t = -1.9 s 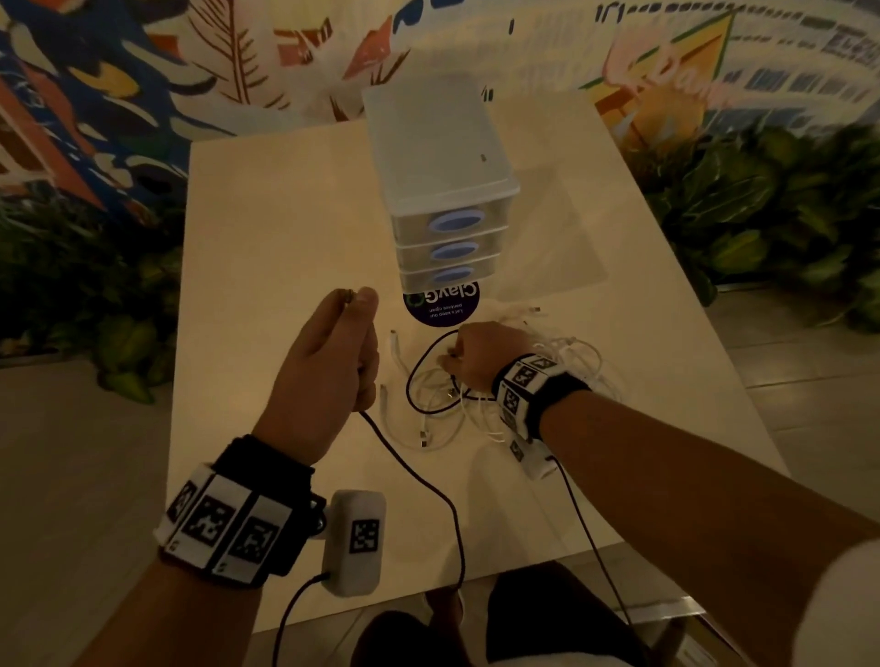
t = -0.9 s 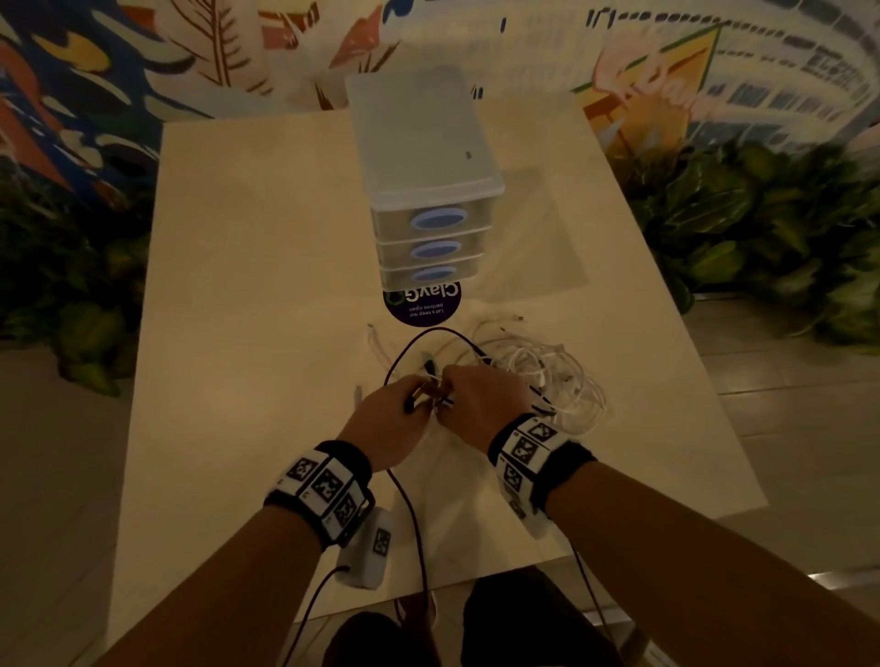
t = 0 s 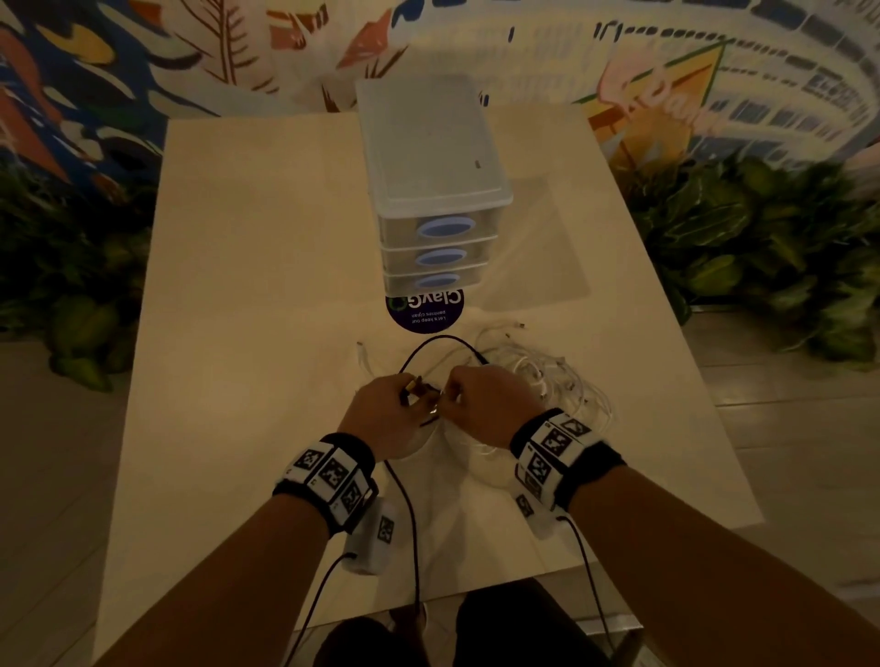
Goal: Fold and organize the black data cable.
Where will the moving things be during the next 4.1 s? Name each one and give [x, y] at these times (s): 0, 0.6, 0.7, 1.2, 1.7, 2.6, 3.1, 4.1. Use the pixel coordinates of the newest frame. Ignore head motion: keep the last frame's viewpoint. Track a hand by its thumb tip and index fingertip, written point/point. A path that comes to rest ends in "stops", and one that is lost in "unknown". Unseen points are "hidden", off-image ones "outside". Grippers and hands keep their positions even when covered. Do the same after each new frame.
black data cable: [413, 523] [407, 508] [408, 505] [419, 500] [401, 498] [419, 508] [412, 511] [406, 492]
black data cable: [440, 337] [466, 391] [471, 388] [461, 390] [438, 389] [501, 385] [497, 377] [486, 366]
tangle of white cables: [529, 385] [491, 419] [493, 419] [490, 413] [498, 396] [518, 413] [518, 413] [500, 406]
left hand: [440, 392]/[428, 408] [420, 366]/[411, 375] [429, 360]/[409, 356] [417, 338]/[417, 356] [391, 334]/[391, 357] [480, 384]/[484, 377] [478, 381]/[469, 381] [411, 317]/[413, 349]
right hand: [437, 398]/[455, 402] [471, 361]/[475, 371] [483, 354]/[482, 363] [502, 365]/[502, 367] [492, 418]/[498, 416] [513, 361]/[512, 377] [565, 345]/[527, 297] [534, 383]/[547, 386]

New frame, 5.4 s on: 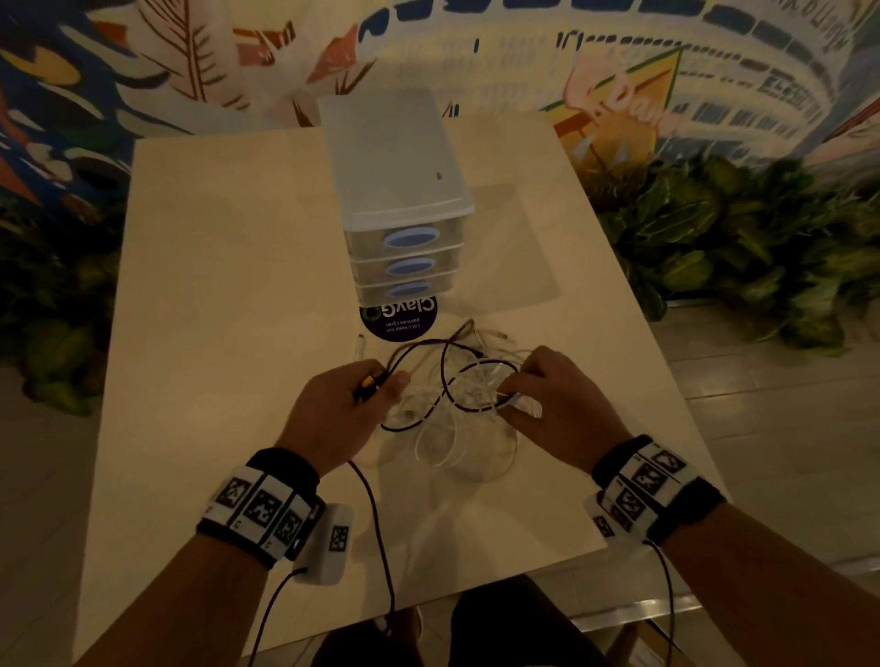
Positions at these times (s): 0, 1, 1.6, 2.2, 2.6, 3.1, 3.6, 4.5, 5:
black data cable: [375, 517] [378, 535] [410, 515] [402, 520] [405, 558] [401, 528] [403, 531] [397, 539] [402, 527]
black data cable: [445, 371] [452, 369] [436, 340] [478, 366] [454, 340] [483, 367] [484, 355] stops
tangle of white cables: [465, 410] [480, 407] [489, 397] stops
left hand: [403, 373]/[382, 404] [431, 410]/[398, 430] [475, 389]/[474, 372] [468, 390]/[463, 390] [464, 396]/[465, 397] [464, 402]/[455, 405] [463, 406]/[457, 408] [454, 399]/[444, 395] [462, 402]/[451, 398]
right hand: [502, 411]/[506, 395] [507, 409]/[509, 401] [496, 380]/[487, 385] [554, 368]/[540, 370] [467, 392]/[490, 392] [534, 332]/[549, 350] [459, 406]/[473, 410] [543, 372]/[556, 386] [469, 404]/[474, 398]

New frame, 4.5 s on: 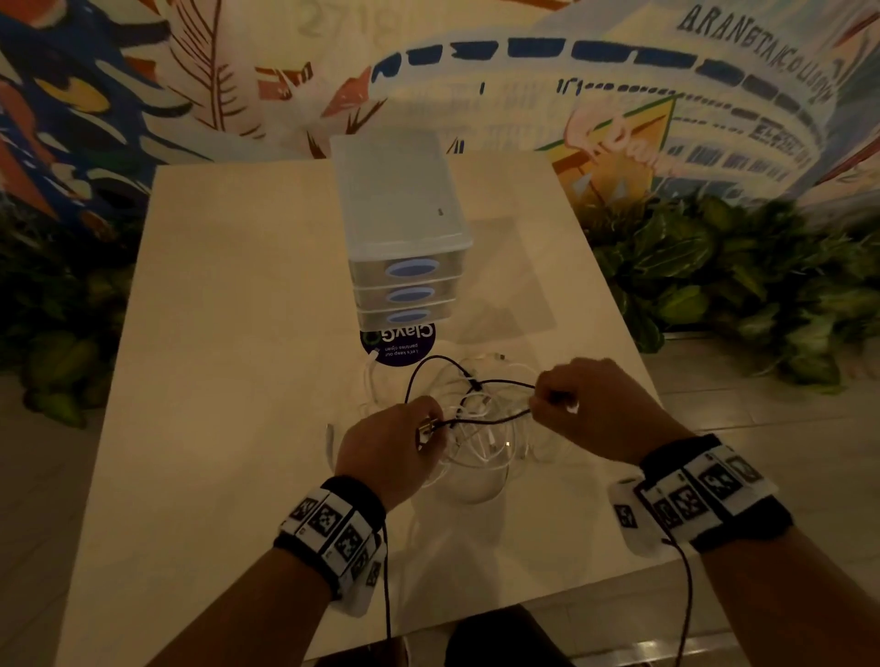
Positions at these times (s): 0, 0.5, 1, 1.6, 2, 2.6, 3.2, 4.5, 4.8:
black data cable: [386, 564] [392, 552] [387, 551] [397, 575] [388, 577] [374, 558] [379, 570] [381, 544] [384, 533]
black data cable: [478, 386] [481, 385] [480, 388] [530, 472] [522, 480] [509, 481] [510, 478] [443, 402] [438, 378]
left hand: [448, 425]/[438, 421] [455, 428]/[445, 424] [450, 435]/[445, 425] [481, 481]/[470, 472] [467, 481]/[455, 465] [408, 422]/[403, 430] [433, 439]/[428, 432] [437, 412]/[422, 398] [429, 396]/[427, 398]
right hand: [534, 402]/[547, 415] [462, 431]/[467, 424] [520, 392]/[504, 394] [540, 380]/[548, 385] [523, 368]/[517, 377] [505, 367]/[499, 377] [491, 371]/[485, 378] [435, 417]/[438, 419] [432, 409]/[442, 418]

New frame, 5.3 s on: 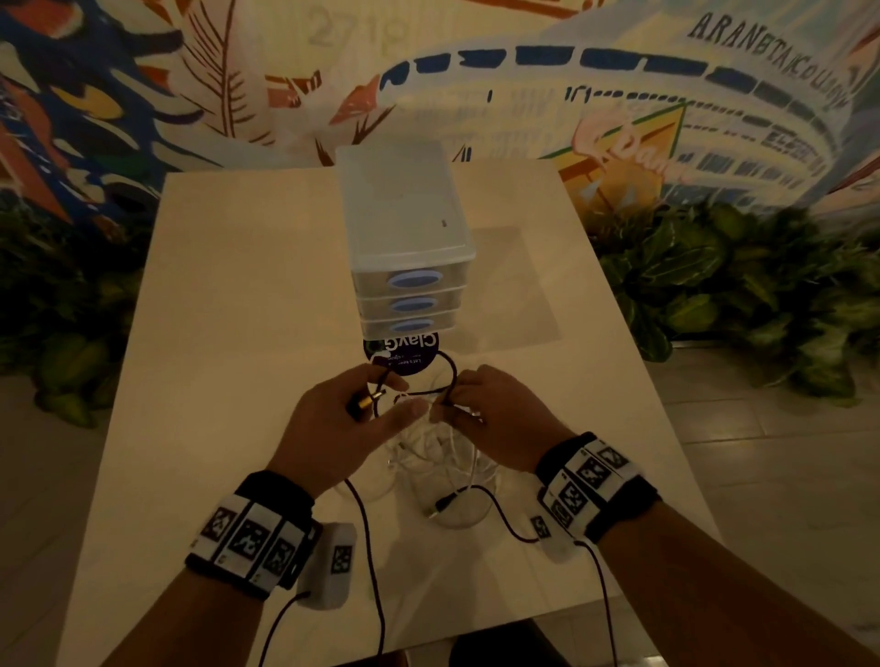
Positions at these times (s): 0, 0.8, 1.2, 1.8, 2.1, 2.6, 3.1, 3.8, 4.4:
black data cable: [369, 543] [383, 518] [385, 548] [379, 510] [396, 549] [386, 514] [400, 544] [380, 540] [374, 545]
black data cable: [433, 391] [409, 411] [435, 397] [405, 402] [449, 405] [422, 393] [437, 398] [431, 422] [417, 414]
tangle of white cables: [443, 457] [443, 454] [449, 473] [441, 459] [450, 478] [442, 461] [448, 476] [447, 481] [449, 474]
left hand: [418, 403]/[403, 394] [383, 361]/[386, 348] [440, 414]/[427, 413] [360, 343]/[357, 360] [450, 419]/[442, 414] [397, 355]/[402, 364] [442, 415]/[433, 382] [401, 383]/[401, 394] [374, 373]/[362, 401]
right hand: [435, 410]/[436, 413] [443, 423]/[441, 424] [433, 429]/[431, 431] [444, 432]/[447, 437] [432, 438]/[438, 442] [435, 438]/[447, 441] [437, 428]/[433, 427] [432, 460]/[446, 457] [447, 455]/[454, 434]

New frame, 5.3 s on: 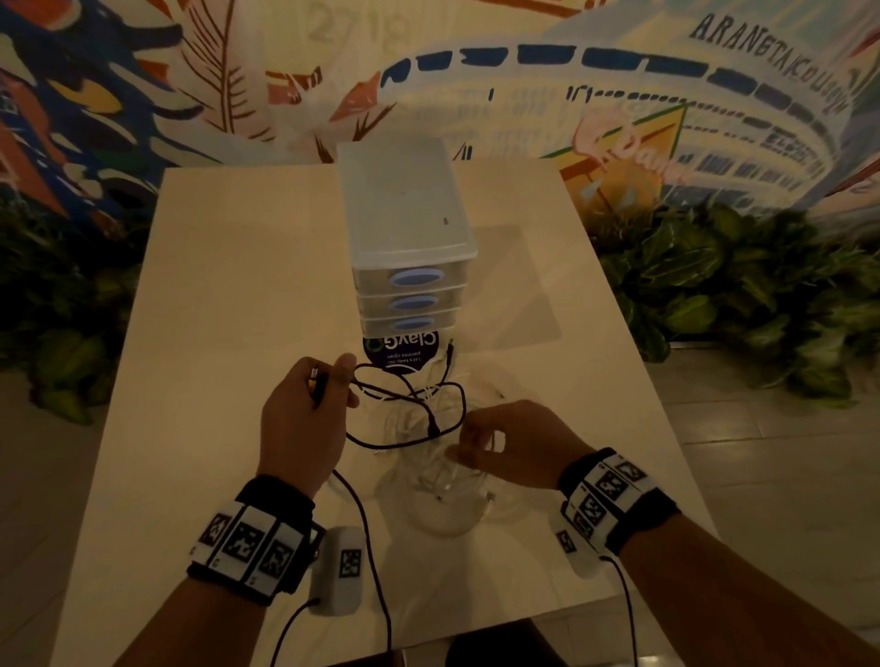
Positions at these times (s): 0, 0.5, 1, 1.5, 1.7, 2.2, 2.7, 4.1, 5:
black data cable: [366, 529] [382, 529] [349, 559] [337, 568] [340, 566] [342, 560] [349, 544] [272, 563] [322, 495]
black data cable: [410, 406] [424, 427] [413, 454] [418, 438] [416, 441] [418, 417] [416, 440] [354, 312] [440, 409]
left hand: [344, 356]/[344, 391] [402, 396]/[388, 420] [365, 408]/[364, 401] [362, 423]/[342, 440] [366, 425]/[363, 435] [359, 417]/[343, 420] [390, 394]/[366, 340] [260, 339]/[252, 408] [313, 197]/[299, 238]
right hand: [450, 452]/[465, 443] [475, 410]/[449, 414] [446, 406]/[450, 397] [478, 389]/[470, 375] [471, 394]/[459, 376] [478, 356]/[468, 330] [424, 390]/[424, 372] [431, 290]/[412, 301] [632, 536]/[622, 469]

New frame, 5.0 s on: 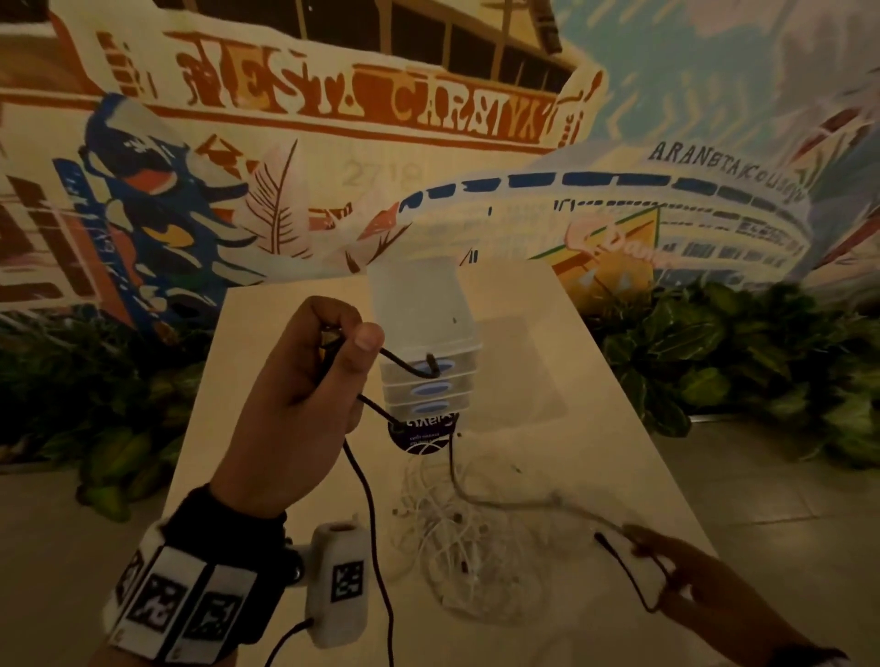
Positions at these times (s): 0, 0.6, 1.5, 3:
black data cable: [373, 523] [415, 527] [391, 552] [498, 535]
black data cable: [455, 474] [460, 434] [478, 465] [454, 416]
left hand: [369, 332]/[357, 353] [411, 341]/[407, 366] [398, 357]/[418, 383] [421, 342]/[451, 302]
right hand: [649, 605]/[628, 534] [495, 405]/[483, 413] [509, 367]/[507, 322] [440, 425]/[435, 454]

